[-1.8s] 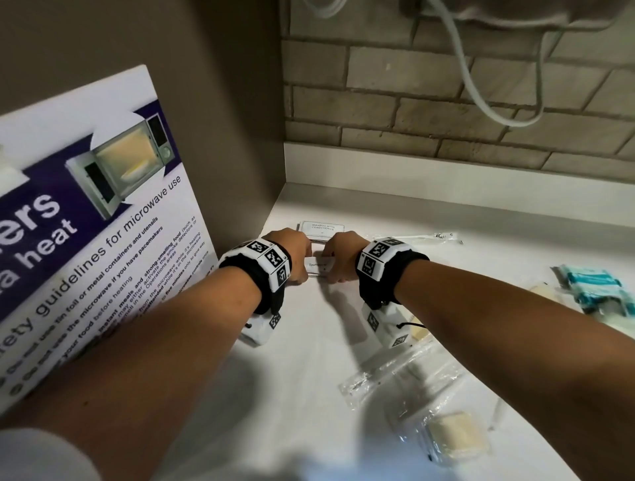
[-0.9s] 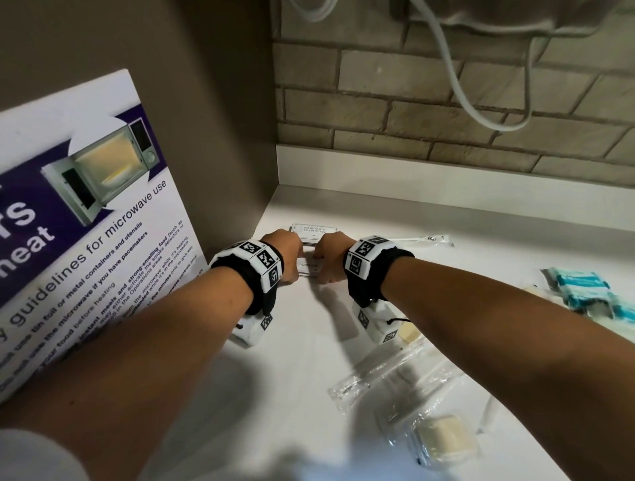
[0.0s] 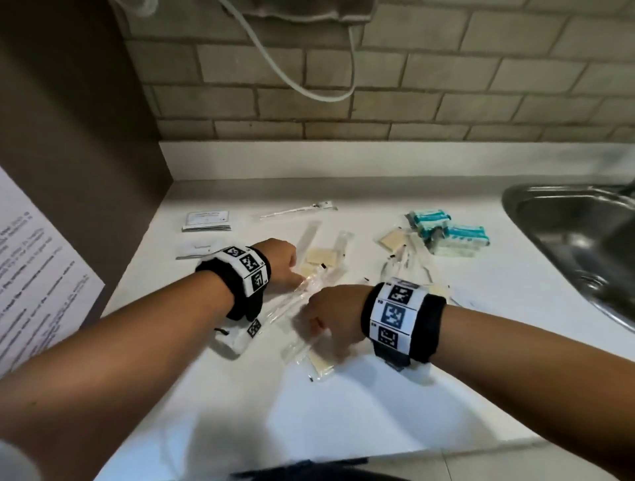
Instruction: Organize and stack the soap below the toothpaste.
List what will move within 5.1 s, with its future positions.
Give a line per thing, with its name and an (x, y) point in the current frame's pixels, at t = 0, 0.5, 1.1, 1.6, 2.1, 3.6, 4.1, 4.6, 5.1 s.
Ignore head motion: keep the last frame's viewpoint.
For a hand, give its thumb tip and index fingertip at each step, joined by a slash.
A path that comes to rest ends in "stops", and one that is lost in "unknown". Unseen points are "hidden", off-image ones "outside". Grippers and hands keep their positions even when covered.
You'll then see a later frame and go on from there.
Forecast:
wrapped cream soap bar: (300, 276) (307, 272) (313, 264) (344, 270) hidden hidden hidden hidden hidden
stack of wrapped cream soap bars: (321, 258) (321, 258) (321, 258) (338, 256) (356, 254) (351, 230) (332, 207) (333, 222) (321, 229)
wrapped cream soap bar: (394, 239) (394, 239) (394, 239) (394, 239) (394, 239) (394, 239) (394, 239) (373, 232) (353, 227)
left hand: (304, 280)/(291, 266) (306, 292)/(295, 254) (325, 259)/(322, 249) (344, 268)/(346, 263) (375, 251)/(374, 243) (380, 235)/(369, 220) (349, 192)/(340, 169) (345, 203)/(339, 184) (325, 207)/(329, 207)
right hand: (338, 355)/(315, 336) (350, 354)/(319, 322) (347, 338)/(333, 329) (411, 300)/(413, 272) (418, 298)/(413, 279) (371, 254)/(377, 219) (394, 230)/(384, 221) (381, 238)/(377, 224) (341, 233)/(344, 213)

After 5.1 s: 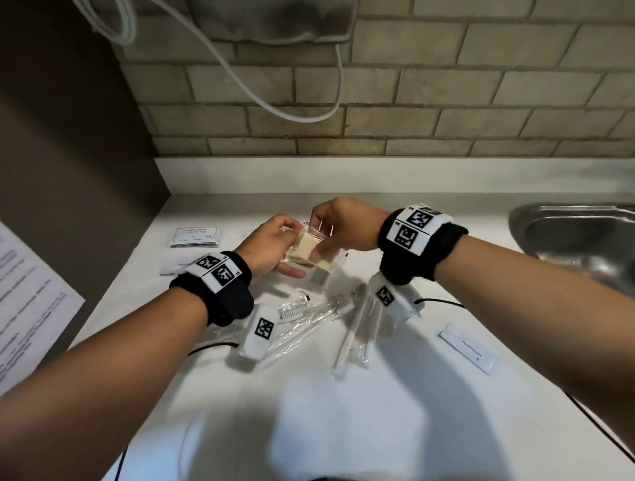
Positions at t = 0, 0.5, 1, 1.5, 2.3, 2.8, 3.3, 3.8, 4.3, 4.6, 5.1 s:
stack of wrapped cream soap bars: (306, 248) (196, 288) (161, 307) (162, 313) (161, 309) (157, 311) (157, 311) (158, 308) (159, 303) (154, 302) (158, 298)
left hand: (298, 230)/(303, 230) (200, 269)/(198, 254) (166, 320)/(167, 297) (167, 328)/(167, 301) (163, 323)/(165, 297) (167, 324)/(163, 303) (164, 326)/(162, 307) (157, 307)/(149, 293) (162, 299)/(152, 292) (157, 296)/(150, 303) (158, 291)/(147, 292)
right hand: (311, 260)/(316, 238) (195, 308)/(211, 260) (171, 324)/(187, 293) (174, 323)/(182, 305) (183, 326)/(187, 299) (179, 324)/(179, 300) (178, 317)/(182, 300) (178, 311)/(190, 298) (181, 306)/(194, 298) (181, 302)/(185, 305) (179, 299)/(191, 291)

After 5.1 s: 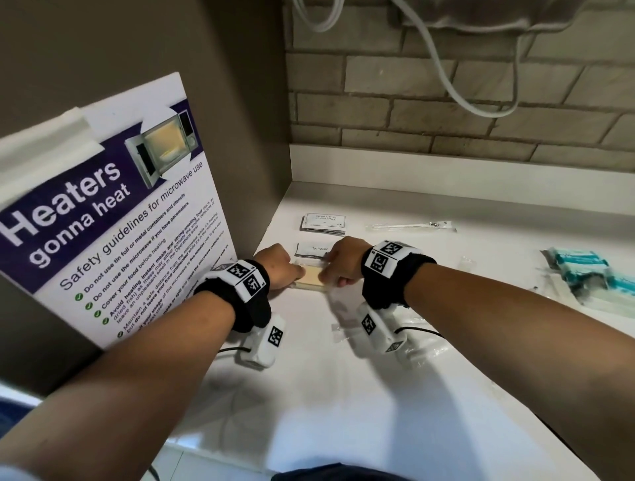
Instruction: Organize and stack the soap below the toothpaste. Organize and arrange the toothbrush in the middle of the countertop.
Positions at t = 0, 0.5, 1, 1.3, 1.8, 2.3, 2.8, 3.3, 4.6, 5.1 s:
stack of wrapped cream soap bars: (311, 277) (311, 277) (317, 276) (321, 275) (328, 274) stops
wrapped white toothbrush: (414, 226) (414, 226) (414, 226) (420, 223) (411, 203) (449, 295) (488, 281) (524, 328) (453, 242) (390, 218)
wrapped white toothbrush: hidden hidden (382, 324) (382, 324) (426, 283) (539, 266) (584, 336) hidden hidden hidden
wrapped white toothbrush: hidden hidden (424, 351) (424, 351) (424, 351) (433, 336) (437, 324) hidden hidden hidden
wrapped white toothbrush: hidden hidden hidden hidden (525, 350) (525, 350) (525, 350) (552, 337) hidden hidden
wrapped white toothbrush: hidden hidden hidden hidden hidden (539, 342) (539, 342) (568, 337) hidden hidden
left hand: (301, 270)/(287, 269) (300, 267)/(285, 261) (364, 233)/(371, 226) (406, 231)/(407, 219) (412, 207)/(400, 201) (474, 332)/(440, 312) (504, 295)/(481, 291) (548, 356)/(502, 330) (460, 232)/(463, 246) (407, 225)/(397, 219)
right hand: (325, 281)/(329, 275) (327, 278)/(333, 270) (391, 307)/(384, 290) (396, 311)/(407, 314) (448, 282)/(449, 276) (543, 237)/(527, 235) (578, 310)/(547, 309) (539, 350)/(568, 314) (457, 245)/(471, 225) (434, 322)/(412, 275)

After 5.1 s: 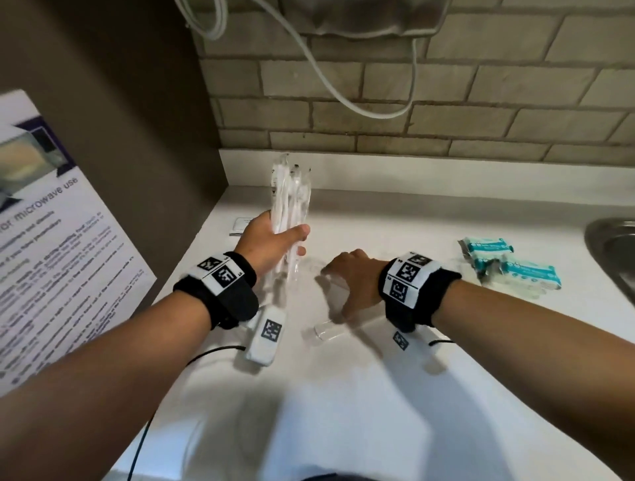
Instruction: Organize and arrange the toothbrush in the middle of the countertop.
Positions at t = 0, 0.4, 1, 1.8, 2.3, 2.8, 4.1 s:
wrapped white toothbrush: (288, 220) (316, 250) (346, 255) (335, 272) (303, 268) (303, 273) (285, 275)
wrapped white toothbrush: hidden hidden hidden (359, 279) (351, 274) (343, 271) (341, 243)
wrapped white toothbrush: hidden hidden hidden (373, 279) (368, 273) (359, 267) (357, 247)
wrapped white comb: (345, 325) (371, 287) hidden hidden hidden hidden hidden
left hand: (307, 226)/(301, 220) (338, 258)/(319, 249) (368, 260)/(349, 254) (351, 268)/(335, 279) (311, 249)/(309, 260) (305, 262)/(298, 267) (294, 301)/(289, 279)
right hand: (338, 317)/(326, 272) (368, 288)/(378, 287) (389, 275)/(391, 263) (376, 267)/(378, 270) (338, 280)/(341, 260) (341, 283)/(344, 266) (328, 283)/(335, 256)

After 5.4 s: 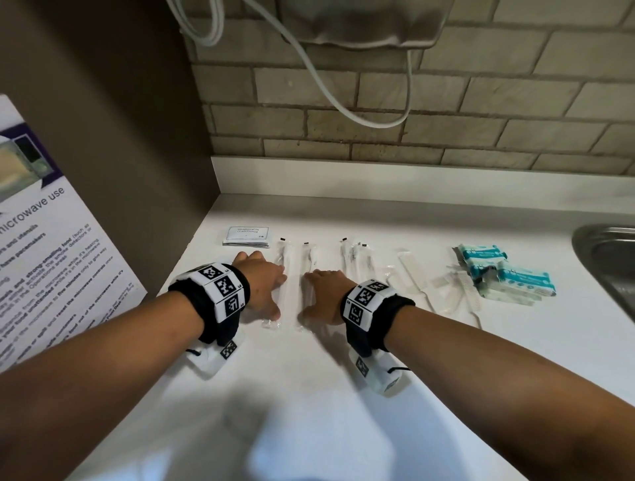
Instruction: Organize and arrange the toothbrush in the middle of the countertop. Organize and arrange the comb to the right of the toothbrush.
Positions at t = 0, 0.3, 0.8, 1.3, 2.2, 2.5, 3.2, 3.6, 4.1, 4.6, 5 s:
wrapped white toothbrush: (277, 283) (284, 268) stops
wrapped white toothbrush: (306, 286) (310, 266) stops
wrapped white toothbrush: (346, 260) (346, 260) (350, 277) (341, 287) (337, 288) (336, 253) (334, 265) stops
wrapped white toothbrush: (359, 263) (359, 263) (365, 284) (362, 283) (360, 288) (360, 288) (358, 291) (359, 293) (360, 262) stops
wrapped white toothbrush: (368, 263) (371, 271) (375, 284) (372, 282) (377, 289) (380, 290) (376, 288) (392, 267) stops
wrapped white comb: hidden hidden hidden hidden hidden hidden hidden hidden (434, 325) (425, 311) (427, 269)
wrapped white comb: (471, 298) (471, 298) hidden hidden hidden hidden hidden hidden hidden (465, 333) (479, 333)
left hand: (285, 313)/(282, 283) (308, 285)/(307, 261) (356, 303)/(354, 273) (349, 314)/(335, 291) (357, 308)/(357, 275) (366, 319)/(356, 295) (359, 320)/(342, 304) (369, 300)/(367, 279) (442, 329)/(424, 310) (436, 320)/(425, 305) (425, 277)/(415, 262)
right hand: (299, 317)/(309, 282) (326, 289)/(331, 259) (364, 307)/(357, 273) (363, 308)/(361, 281) (368, 318)/(369, 266) (377, 323)/(373, 271) (375, 324)/(374, 275) (389, 295)/(392, 263) (462, 307)/(470, 305) (453, 318)/(457, 317) (468, 316)/(479, 305)

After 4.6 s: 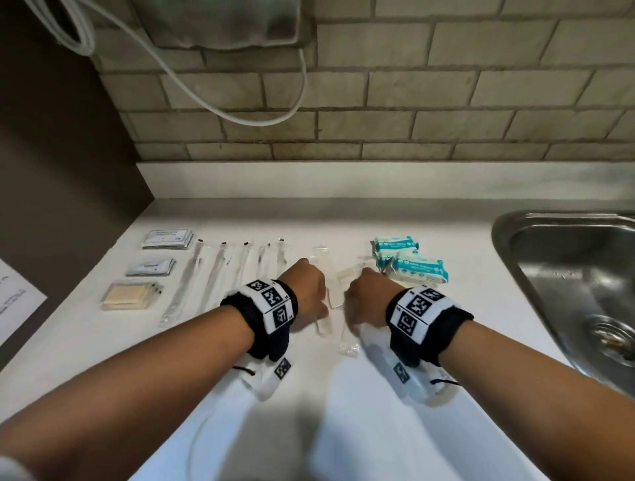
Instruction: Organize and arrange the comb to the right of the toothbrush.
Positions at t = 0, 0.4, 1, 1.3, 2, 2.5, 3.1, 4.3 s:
wrapped white comb: (319, 303) (325, 261) (335, 266) (330, 257) (313, 247) (288, 240) (291, 242) (289, 246)
wrapped white comb: (328, 276) (328, 276) (341, 279) (335, 269) (322, 246) (299, 242) (300, 244) hidden
wrapped white comb: (350, 322) (364, 321) (367, 311) (370, 301) (358, 282) (353, 286) (347, 290) (344, 244)
left hand: (328, 311)/(322, 297) (319, 269)/(315, 255) (354, 281)/(335, 281) (334, 265)/(324, 268) (311, 252)/(311, 251) (288, 247)/(290, 241) (293, 248)/(288, 234) (295, 224)/(307, 221)
right hand: (346, 308)/(355, 307) (361, 306)/(377, 294) (354, 316)/(371, 305) (361, 311)/(375, 304) (360, 281)/(366, 281) (321, 283)/(310, 277) (338, 270)/(335, 282) (341, 233)/(351, 234)

